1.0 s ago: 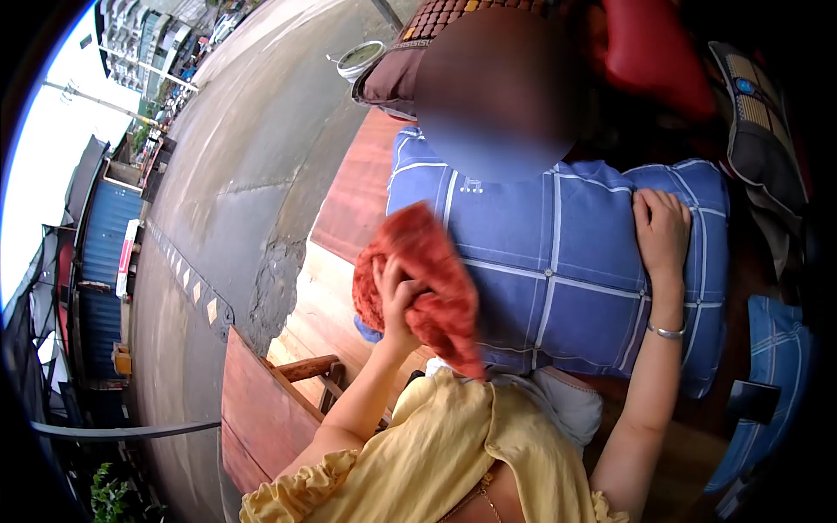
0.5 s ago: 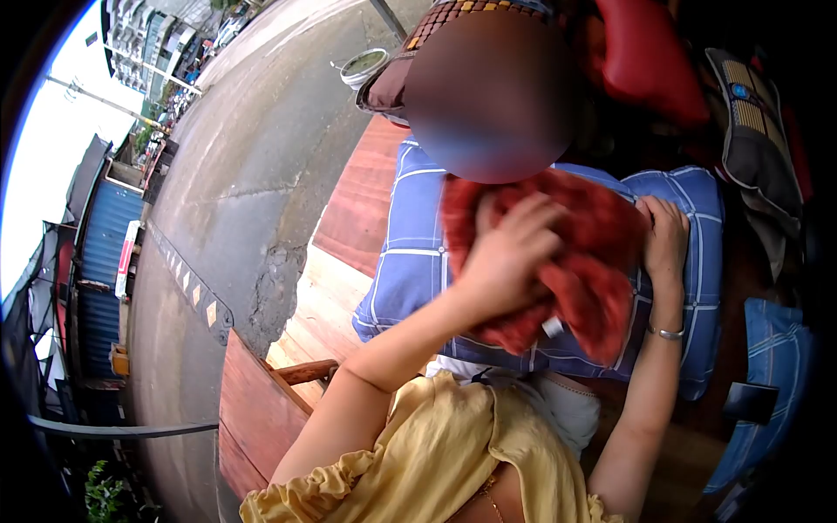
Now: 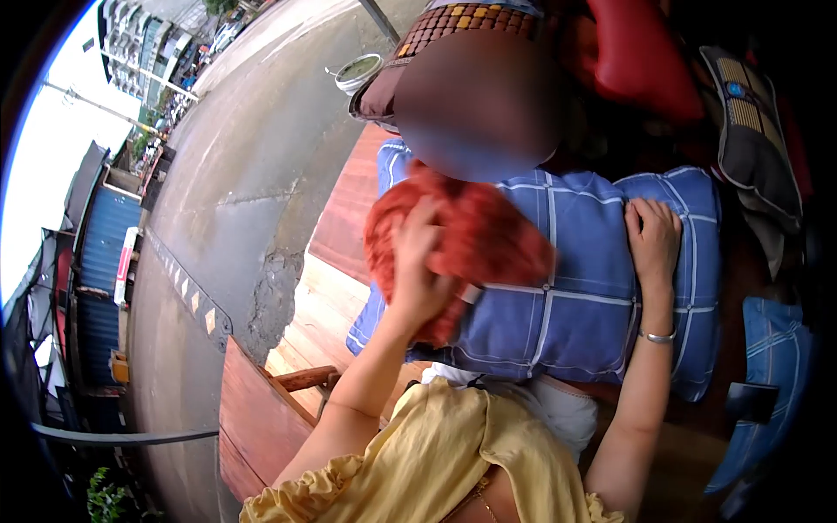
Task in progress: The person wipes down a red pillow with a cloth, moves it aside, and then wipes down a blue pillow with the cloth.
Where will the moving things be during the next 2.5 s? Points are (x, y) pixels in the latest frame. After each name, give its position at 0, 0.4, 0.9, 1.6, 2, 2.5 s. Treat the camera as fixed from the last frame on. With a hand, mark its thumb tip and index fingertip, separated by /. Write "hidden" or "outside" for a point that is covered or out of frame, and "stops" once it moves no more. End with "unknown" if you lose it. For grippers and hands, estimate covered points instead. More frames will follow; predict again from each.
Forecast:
red-orange cloth: (451, 246) (561, 259) (446, 233) (440, 201) (471, 235) (487, 232)
left hand: (459, 262)/(446, 239) (546, 293)/(553, 263) (444, 255)/(434, 221) (434, 220)/(424, 186) (491, 277)/(478, 256) (485, 275)/(473, 251)

